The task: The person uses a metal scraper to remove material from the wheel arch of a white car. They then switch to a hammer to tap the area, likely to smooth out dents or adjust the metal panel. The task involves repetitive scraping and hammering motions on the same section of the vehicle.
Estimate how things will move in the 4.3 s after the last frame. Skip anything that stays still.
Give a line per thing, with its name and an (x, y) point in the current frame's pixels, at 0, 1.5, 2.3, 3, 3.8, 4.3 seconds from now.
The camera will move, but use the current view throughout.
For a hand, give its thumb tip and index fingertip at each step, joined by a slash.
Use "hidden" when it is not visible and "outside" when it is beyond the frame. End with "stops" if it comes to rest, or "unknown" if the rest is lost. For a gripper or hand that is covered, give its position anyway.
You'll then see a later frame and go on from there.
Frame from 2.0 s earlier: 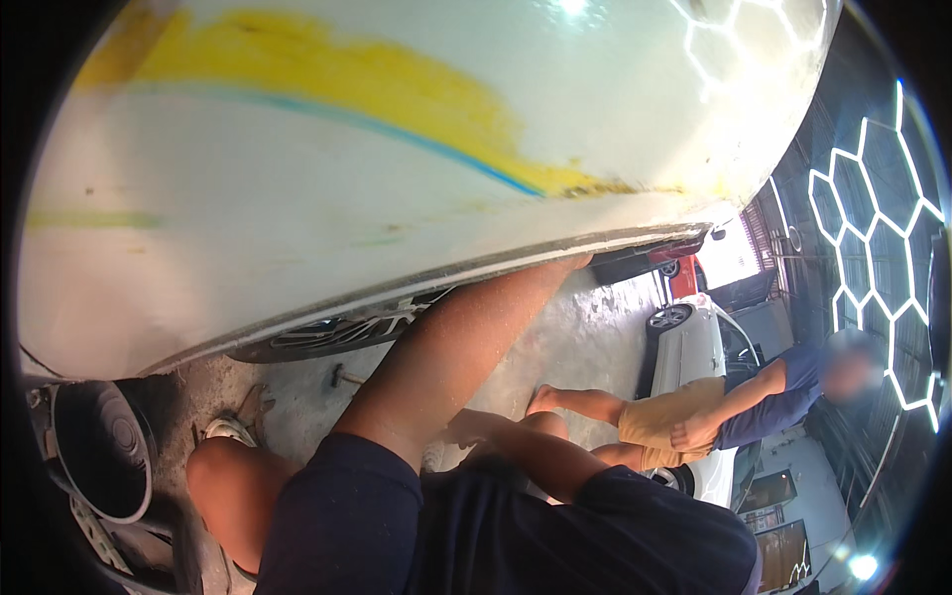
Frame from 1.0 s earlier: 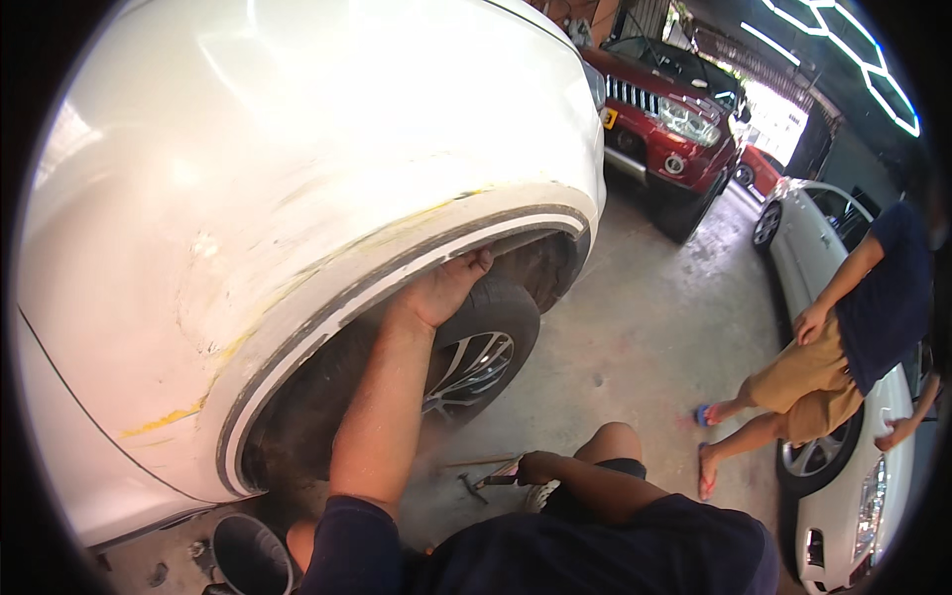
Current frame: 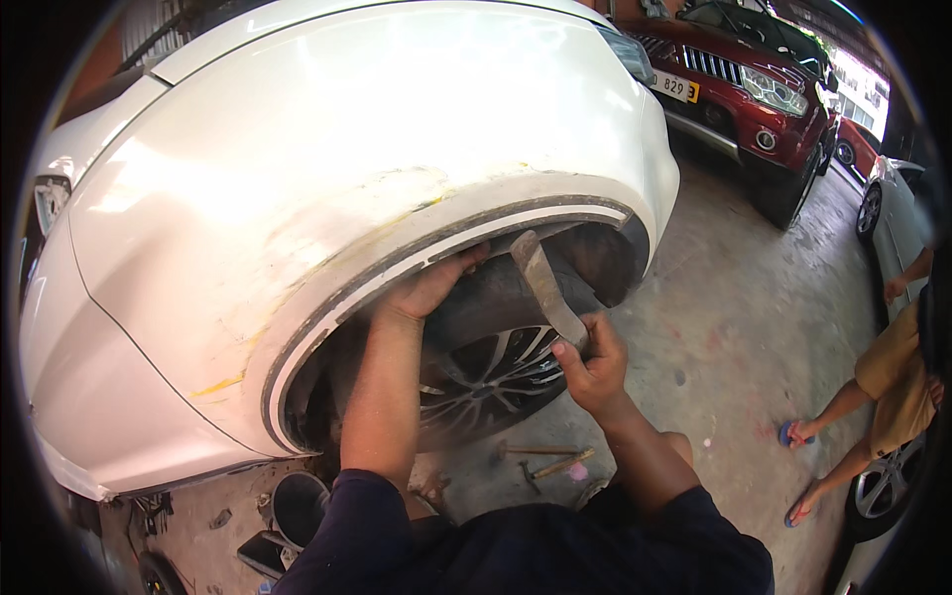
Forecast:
flat bent metal body spoon (scraper): (547, 293) (581, 245) (497, 221) (560, 263) (622, 248) (598, 272)
left hand: (396, 218)/(445, 198) (487, 217)/(507, 199) (418, 207)/(446, 194) (430, 193)/(460, 179) (369, 200)/(405, 174) (368, 210)/(410, 188)
right hand: (555, 346)/(570, 337) (498, 270)/(520, 268) (496, 267)/(518, 259) (509, 268)/(528, 262) (604, 277)/(598, 291) (587, 313)/(582, 312)

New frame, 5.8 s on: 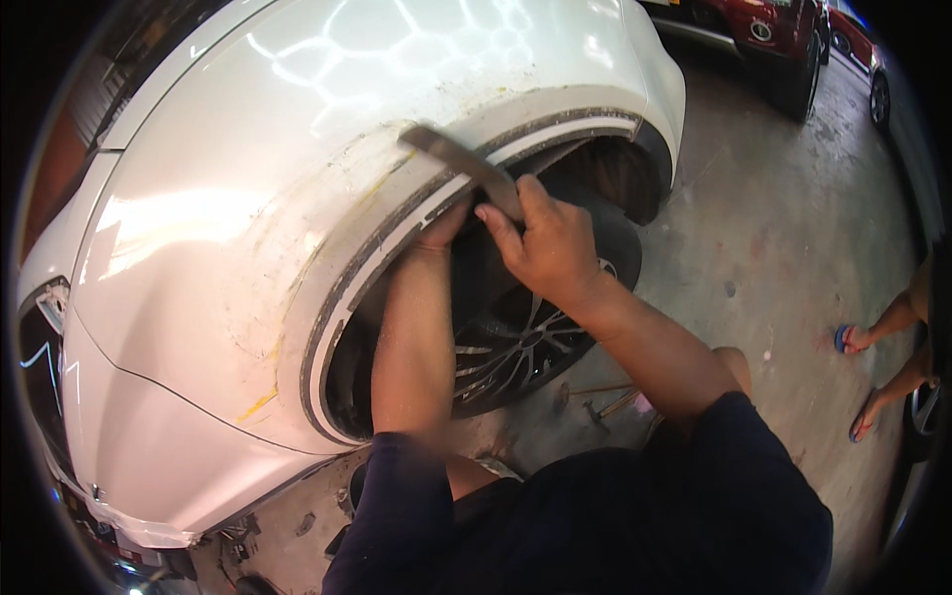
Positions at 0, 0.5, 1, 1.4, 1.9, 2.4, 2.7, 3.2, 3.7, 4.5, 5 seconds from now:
flat bent metal body spoon (scraper): (469, 165) (451, 155) (477, 148) (543, 136) (529, 121) (462, 157) (494, 153) (501, 154) (497, 147) (578, 139) (546, 137)
left hand: (406, 158)/(426, 145) (422, 150)/(453, 129) (446, 147)/(476, 132) (414, 149)/(445, 129) (407, 147)/(436, 128) (416, 150)/(450, 134) (413, 149)/(451, 132) (415, 144)/(447, 121) (406, 145)/(436, 118) (450, 131)/(479, 117) (469, 111)/(504, 99)
right hand: (483, 221)/(522, 217) (491, 209)/(520, 183) (492, 207)/(517, 180) (501, 198)/(531, 176) (502, 206)/(534, 182) (472, 213)/(506, 208) (487, 202)/(515, 193) (518, 188)/(533, 182) (514, 184)/(530, 178) (535, 178)/(547, 177) (567, 163)/(576, 157)

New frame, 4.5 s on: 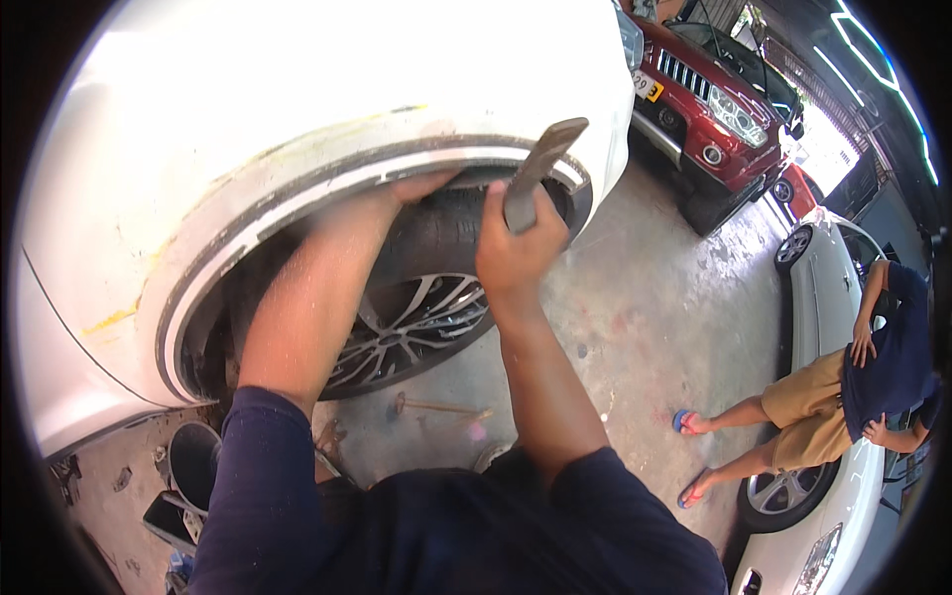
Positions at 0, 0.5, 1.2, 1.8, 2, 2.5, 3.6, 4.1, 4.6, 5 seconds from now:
flat bent metal body spoon (scraper): (537, 171) (507, 156) (564, 253) (513, 295) (436, 154) (405, 157) (452, 142) (444, 152) (416, 159) (458, 274)
left hand: (423, 107)/(455, 109) (450, 99)/(485, 106) (410, 127)/(416, 128) (325, 131)/(357, 110) (326, 120)/(373, 101) (305, 117)/(346, 92) (339, 103)/(378, 90) (339, 106)/(388, 91) (334, 115)/(384, 104) (295, 126)/(339, 108)
right hand: (481, 187)/(490, 191) (514, 187)/(522, 185) (531, 267)/(538, 268) (456, 289)/(475, 272) (425, 238)/(443, 236) (410, 245)/(439, 236) (441, 221)/(462, 224) (447, 230)/(462, 230) (423, 238)/(446, 229) (391, 271)/(424, 254)

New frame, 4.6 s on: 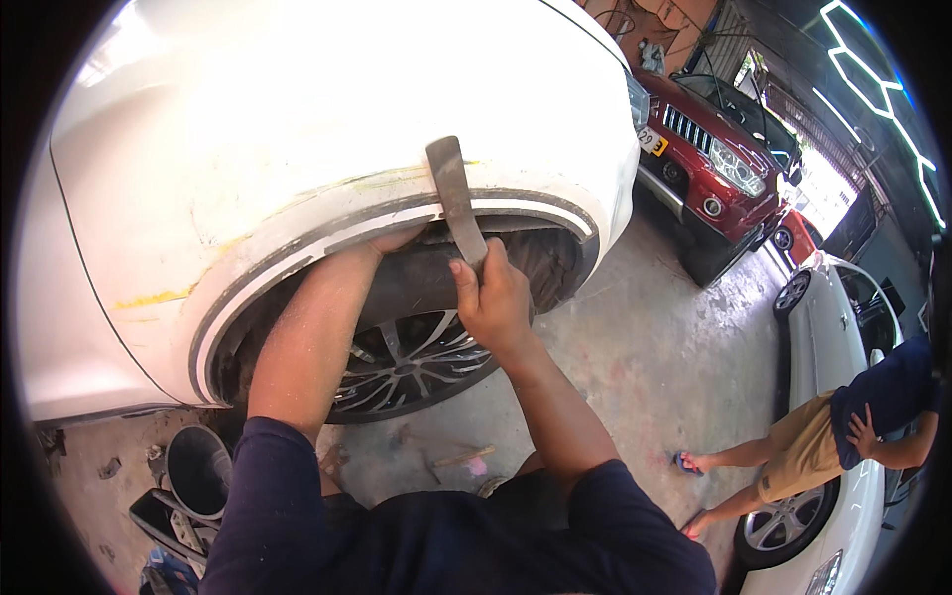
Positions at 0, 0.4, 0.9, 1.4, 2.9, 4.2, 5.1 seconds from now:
flat bent metal body spoon (scraper): (457, 204) (489, 304) (501, 225) (465, 214) (449, 200) (448, 205) (812, 363)
left hand: (386, 156)/(428, 152) (348, 160)/(390, 150) (355, 172)/(396, 163) (366, 167)/(409, 160) (370, 153)/(411, 147) (403, 185)/(408, 178) (290, 235)/(325, 226)
right hand: (458, 272)/(478, 267) (432, 297)/(460, 285) (452, 288)/(468, 279) (452, 287)/(473, 282) (449, 275)/(471, 269) (449, 272)/(470, 273) (764, 353)/(765, 351)

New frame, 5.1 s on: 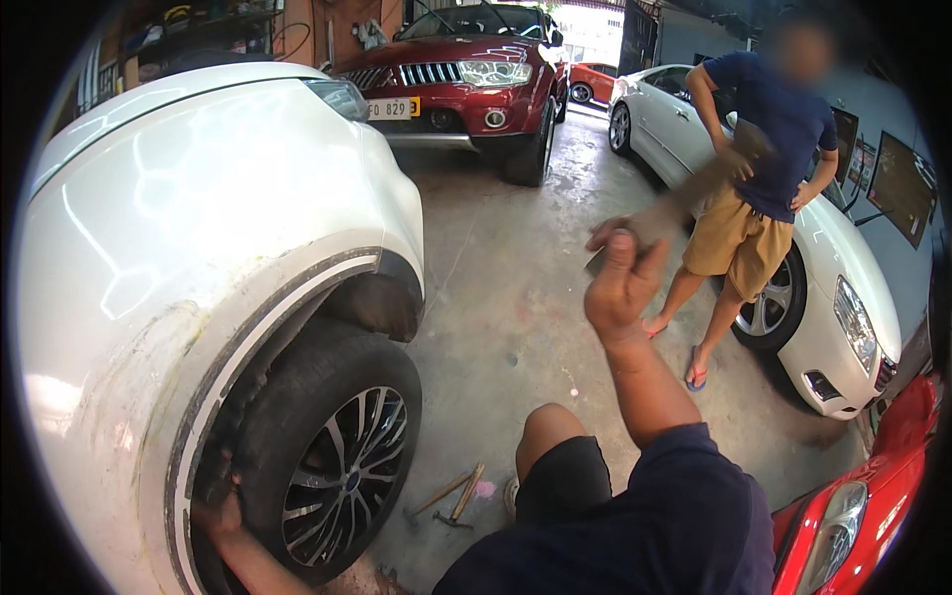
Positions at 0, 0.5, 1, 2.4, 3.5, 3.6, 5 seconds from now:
flat bent metal body spoon (scraper): (681, 199) (597, 155) (489, 401) (501, 404) (497, 404) (497, 406) (512, 397)
left hand: (175, 473)/(188, 442) (179, 477)/(191, 442) (180, 473)/(198, 448) (180, 473)/(190, 446) (165, 484)/(167, 463) (166, 482)/(168, 466) (182, 477)/(198, 446)
right hand: (620, 233)/(620, 228) (599, 168)/(604, 167) (515, 411)/(515, 409) (524, 412)/(521, 414) (520, 413)/(520, 414) (520, 414)/(519, 414) (533, 413)/(538, 408)

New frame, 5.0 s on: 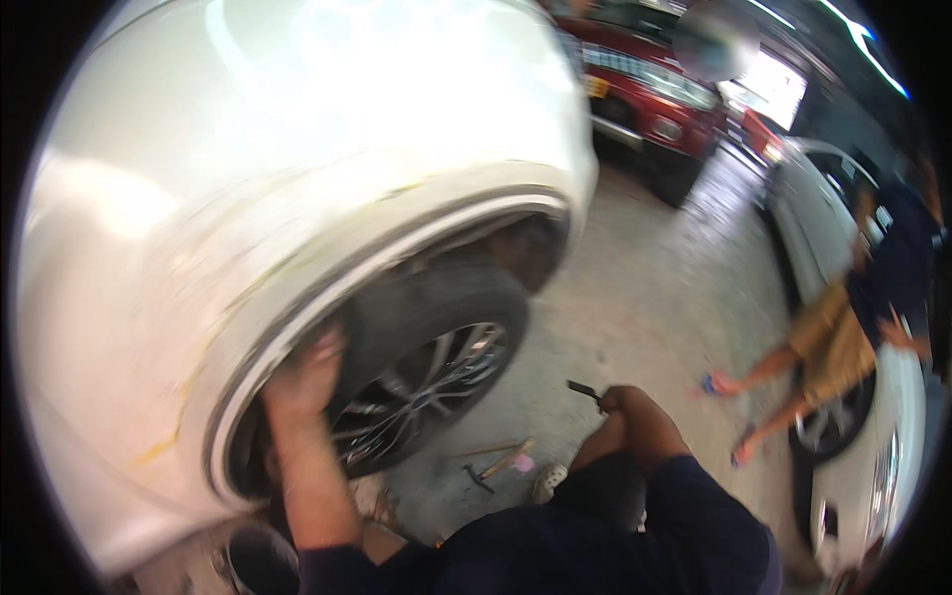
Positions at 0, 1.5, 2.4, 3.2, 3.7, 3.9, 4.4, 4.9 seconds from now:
flat bent metal body spoon (scraper): (586, 391) (468, 274) (346, 270) (344, 273) (349, 271) (359, 254) (363, 253) (353, 251)
left hand: (259, 326)/(294, 303) (254, 248)/(298, 204) (254, 249)/(286, 216) (264, 244)/(298, 213) (274, 236)/(314, 202) (275, 235)/(313, 204) (297, 222)/(328, 197) (293, 226)/(332, 206)
right hand: (597, 414)/(603, 412) (497, 351)/(507, 330) (373, 325)/(409, 321) (375, 334)/(402, 324) (374, 326)/(402, 315) (378, 312)/(403, 312) (392, 303)/(418, 299) (374, 306)/(403, 304)

